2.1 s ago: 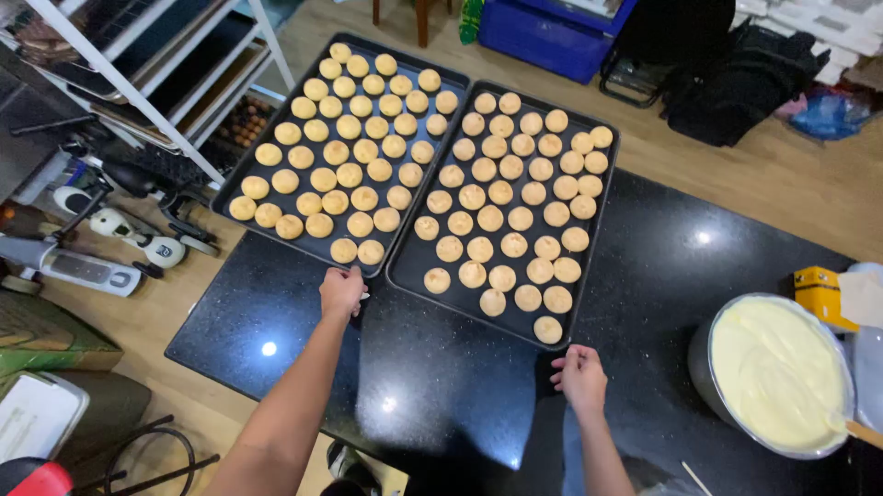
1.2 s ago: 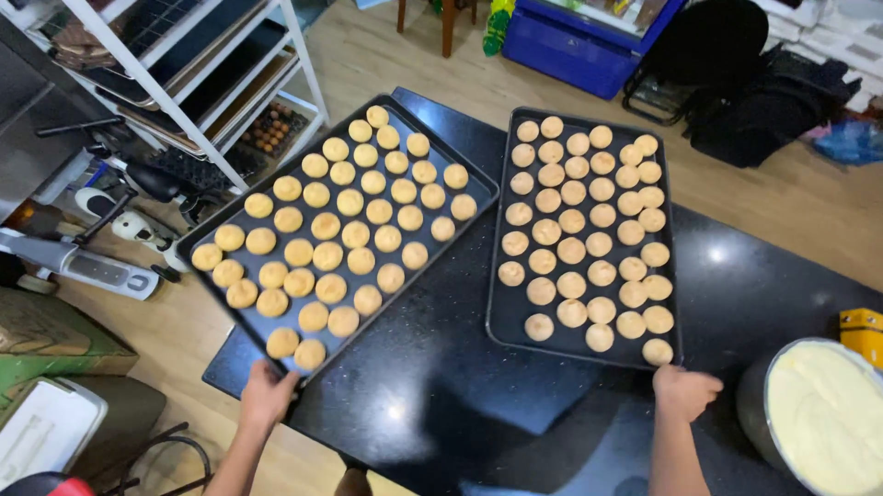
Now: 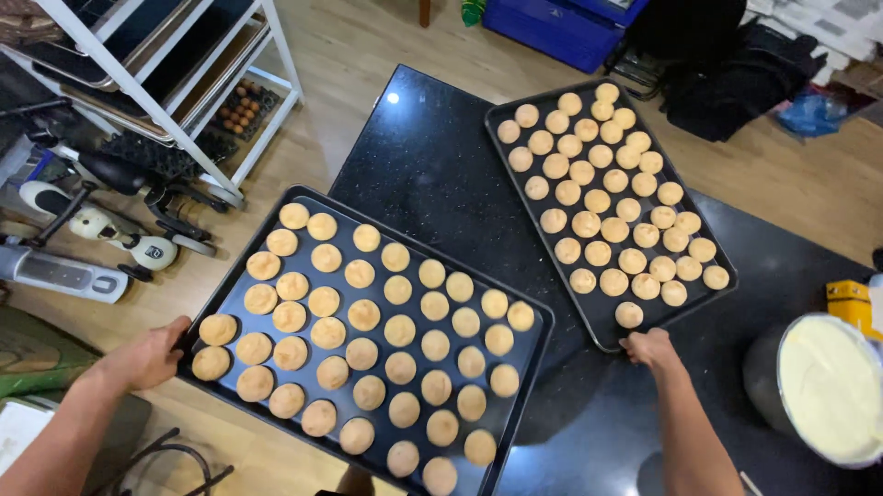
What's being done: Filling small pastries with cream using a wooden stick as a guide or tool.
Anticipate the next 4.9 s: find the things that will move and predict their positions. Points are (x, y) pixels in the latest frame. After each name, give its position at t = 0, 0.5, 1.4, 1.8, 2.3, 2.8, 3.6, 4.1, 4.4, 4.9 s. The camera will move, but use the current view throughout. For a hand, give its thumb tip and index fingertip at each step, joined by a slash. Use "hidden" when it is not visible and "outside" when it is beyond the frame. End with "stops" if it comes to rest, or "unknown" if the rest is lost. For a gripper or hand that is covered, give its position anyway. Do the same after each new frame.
black baking tray of golden pastries: (364, 351) (361, 348) (351, 297) (351, 287) (370, 280) stops
black baking tray of paler pastries: (610, 209) (498, 146) (433, 140) stops
metal bowl of cream: (825, 389) (825, 389) (825, 389) (825, 389) (787, 368) (681, 330) (666, 327) (666, 327) (697, 320) (721, 333)
wooden-handled spatula: outside outside outside outside outside (845, 367) (816, 331) (816, 331) (859, 316) outside
clear plastic cup lined with a piping bag: outside outside outside outside outside outside outside (644, 463) stops
small crumpled whitish wad: hidden hidden (382, 440) (385, 457) (383, 476) (505, 487) (612, 465) (582, 395) (590, 352) (638, 342)
small round golden pastry: (480, 446) (494, 383) stops
small round golden pastry: (440, 475) (467, 419) stops
small round golden pastry: (328, 332) (348, 292) stops
small round golden pastry: (400, 329) (421, 293) stops
small round golden pastry: (290, 316) (309, 281) stops
left hand: (179, 354)/(189, 328) (262, 481)/(250, 475) (381, 415)/(372, 417) (384, 414)/(378, 427) (384, 440)/(379, 449) (526, 451)/(517, 454) (629, 429)/(589, 405) (603, 334)/(578, 332) (616, 296)/(597, 305) (684, 287)/(652, 307)
right hand: (622, 338)/(630, 348) (581, 262)/(605, 240) (553, 227)/(570, 214) (804, 420)/(792, 406) (752, 399)/(781, 416) (652, 393)/(690, 393) outside (686, 451)/(684, 433) (775, 487)/(790, 472) outside

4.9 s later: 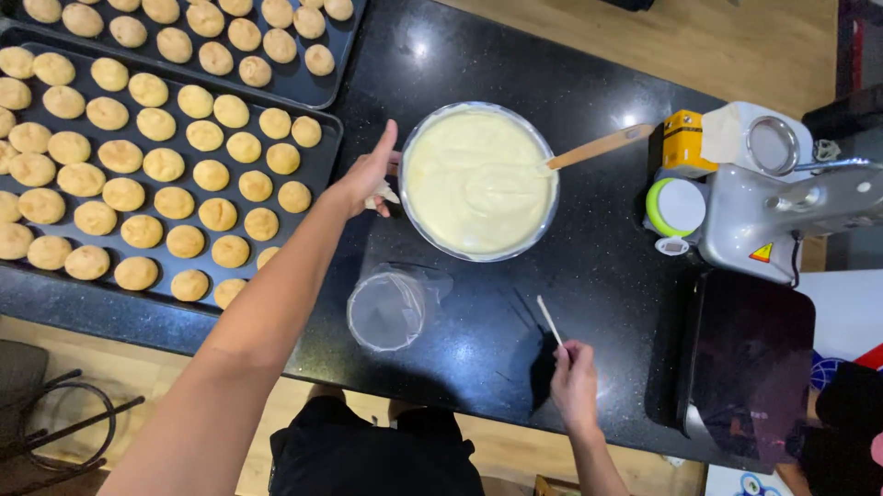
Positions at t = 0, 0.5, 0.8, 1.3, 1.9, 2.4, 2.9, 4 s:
black baking tray of golden pastries: (145, 172) (145, 172) (145, 172) (145, 172) (145, 172) (145, 172) (143, 186) (100, 184)
metal bowl of cream: (477, 180) (574, 220) stops
wooden-handled spatula: (597, 147) (693, 191) (686, 202) stops
clear plastic cup lined with a piping bag: (389, 309) (389, 309) (389, 309) (482, 339) (490, 337) (522, 356) stops
thin wooden stick: (555, 331) (636, 308) (640, 345) (598, 318) (679, 292) (406, 284) (459, 287) (317, 290)
small crumpled whitish wad: (381, 196) (468, 230) (373, 251) hidden hidden hidden hidden hidden
left hand: (392, 123)/(411, 164) (510, 176)/(503, 195) (386, 233)/(397, 219) (459, 378)/(474, 301) (454, 350)/(467, 301) (324, 289)/(309, 293) (268, 314)/(251, 324) (288, 278)/(323, 271)
right hand: (562, 350)/(569, 346) (617, 326)/(611, 320) (625, 353)/(617, 350) (590, 335)/(582, 328) (659, 311)/(655, 299) (395, 319)/(396, 317) (453, 310)/(454, 307) (315, 313)/(321, 305)

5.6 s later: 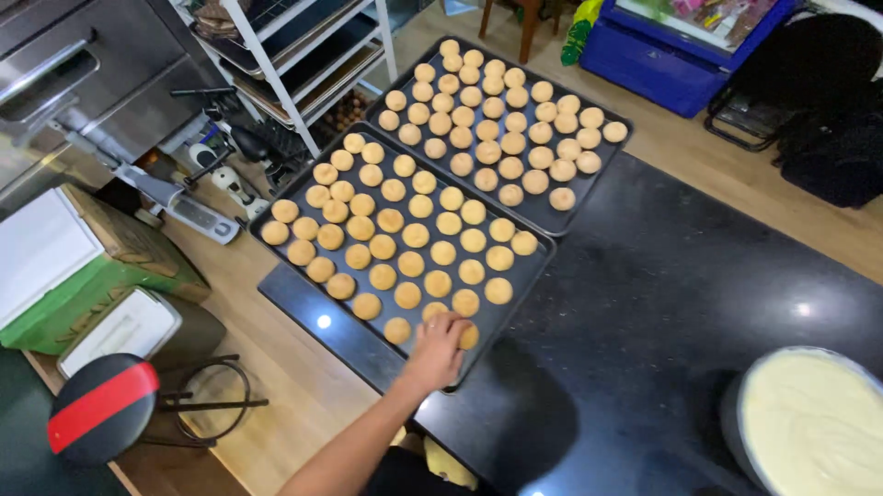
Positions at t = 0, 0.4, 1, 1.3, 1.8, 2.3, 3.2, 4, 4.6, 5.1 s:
thin wooden stick: hidden hidden (566, 341) (574, 345) (571, 342) (550, 356) (564, 358) (538, 337) (548, 348) (589, 364)
small round golden pastry: (466, 335) (466, 335) (467, 317) (468, 324) (475, 332) (474, 332) (458, 352) hidden hidden (468, 333)
small round golden pastry: (425, 338) (425, 338) (425, 338) (425, 338) (425, 338) (425, 338) hidden (467, 329) (472, 334) (463, 345)
left hand: (457, 353)/(466, 323) (451, 346)/(462, 314) (473, 325)/(473, 298) (453, 290)/(485, 308) (465, 291)/(490, 319) (471, 299)/(488, 324) (465, 353)/(459, 337) (457, 293)/(484, 317) (464, 307)/(481, 327) (479, 342)/(471, 314)

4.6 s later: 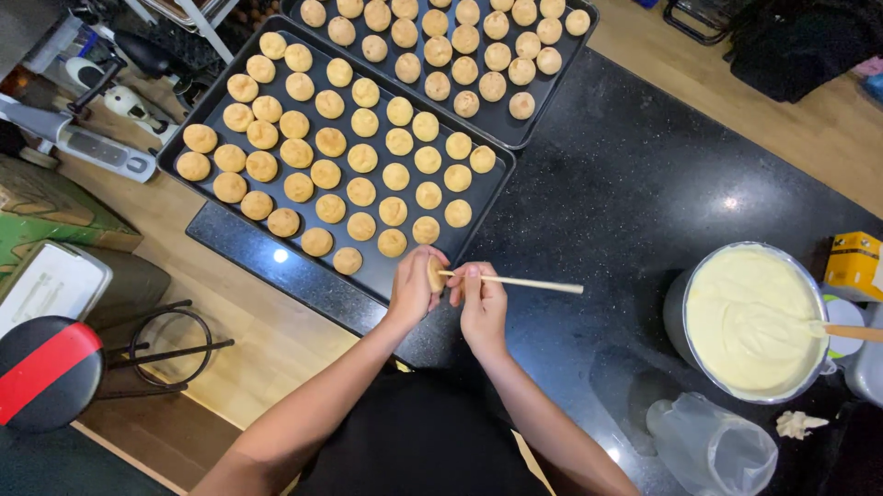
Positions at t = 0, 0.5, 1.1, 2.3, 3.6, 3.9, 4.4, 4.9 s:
thin wooden stick: (510, 281) (551, 291) (542, 286) (555, 276) (521, 242) (501, 230) (478, 231) (487, 268)
small round golden pastry: (435, 273) (427, 285) (418, 299) stops
small round golden pastry: (297, 153) (297, 153) (297, 153) (297, 153) (289, 134) (353, 184) (417, 216) (436, 226)
left hand: (423, 249)/(443, 266) (443, 282)/(431, 255) (435, 304)/(429, 261) (465, 240)/(485, 219) (295, 130)/(294, 124) (328, 158)/(373, 176) (402, 185)/(430, 209) (425, 204)/(441, 224)
right hand: (475, 267)/(460, 278) (518, 273)/(504, 280) (508, 272)/(495, 280) (522, 264)/(510, 268) (484, 228)/(471, 237) (464, 217)/(450, 225) (432, 213)/(431, 216) (453, 227)/(447, 234)

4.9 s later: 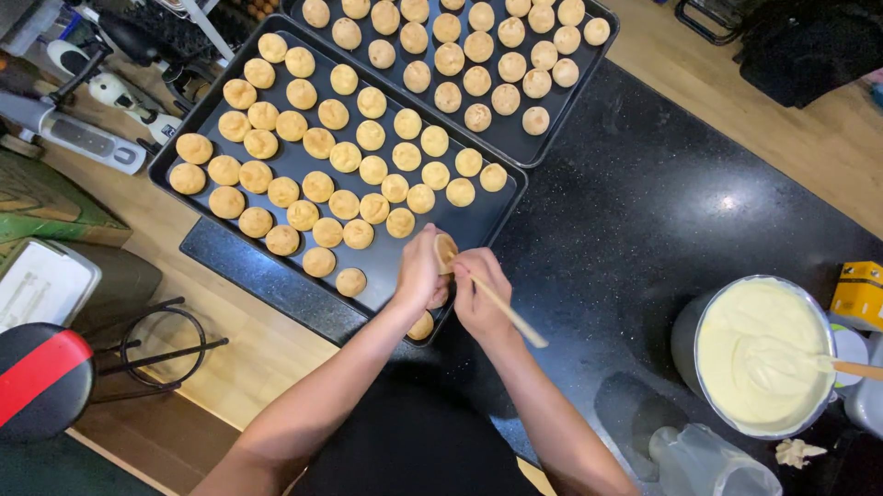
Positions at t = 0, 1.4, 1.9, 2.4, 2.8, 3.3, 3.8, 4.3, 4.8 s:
thin wooden stick: (499, 303) (557, 275) (571, 269) (523, 233) (518, 257) (545, 257) (578, 267) (575, 260) (559, 250)
small round golden pastry: (444, 254) (454, 272) (448, 281) stops
small round golden pastry: (345, 156) (345, 156) (361, 176) (379, 199) (428, 250) (449, 250) (457, 255) (464, 259) (464, 259)
left hand: (432, 228)/(449, 249) (463, 277)/(454, 251) (357, 171)/(366, 137) (353, 164)/(390, 174) (418, 210)/(450, 236) (443, 222)/(465, 245) (490, 245)/(473, 225) (304, 162)/(277, 137) (274, 137)/(254, 128)
right hand: (464, 259)/(457, 264) (539, 259)/(522, 263) (553, 251)/(534, 254) (495, 218)/(472, 222) (454, 240)/(448, 249) (497, 240)/(479, 251) (546, 247)/(526, 254) (542, 242)/(525, 249) (525, 234)/(508, 242)

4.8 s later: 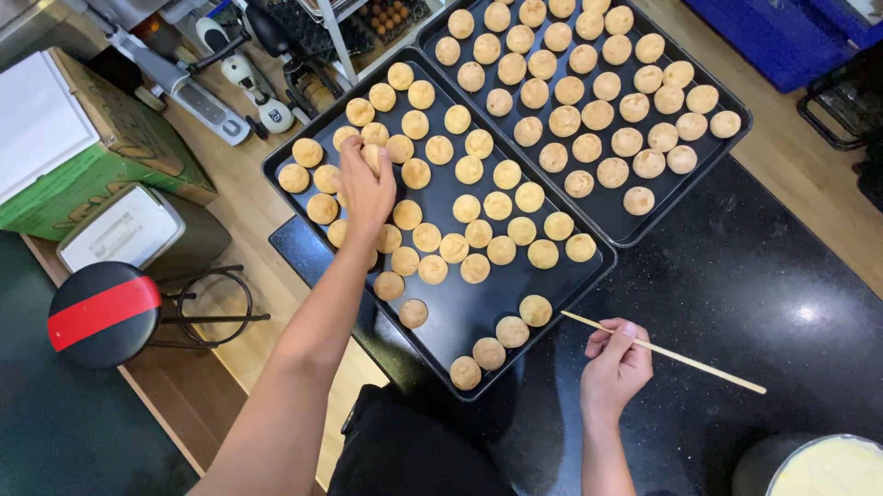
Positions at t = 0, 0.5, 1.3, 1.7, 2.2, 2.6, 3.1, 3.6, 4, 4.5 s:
thin wooden stick: (662, 351) (632, 337) (637, 356) (647, 355) (669, 342) (670, 336) (684, 308) (747, 343) (748, 333) (724, 429)
small round golden pastry: (373, 158) (485, 270) (360, 168) stops
small round pale pastry: hidden (568, 117) (568, 117) (568, 117) (568, 117) (579, 112) (594, 105) (606, 278) (593, 306) (579, 295)
small round pale pastry: hidden hidden hidden hidden hidden hidden (588, 135) (584, 322) (576, 352) (560, 349)
left hand: (390, 161)/(374, 149) (463, 231)/(495, 260) (374, 207)/(353, 190) (385, 196)/(361, 178) (584, 142)/(590, 108) (612, 122)/(615, 95) (610, 94)/(609, 97) (613, 246)/(648, 271) (598, 287)/(626, 296) (568, 276)/(611, 288)
right hand: (627, 324)/(604, 325) (582, 306)/(567, 302) (574, 329)/(561, 330) (593, 327)/(578, 327) (632, 314)/(616, 312) (637, 309)/(622, 308) (654, 282)/(634, 281) (687, 299)/(653, 299) (668, 314)/(639, 318) (672, 392)/(635, 386)

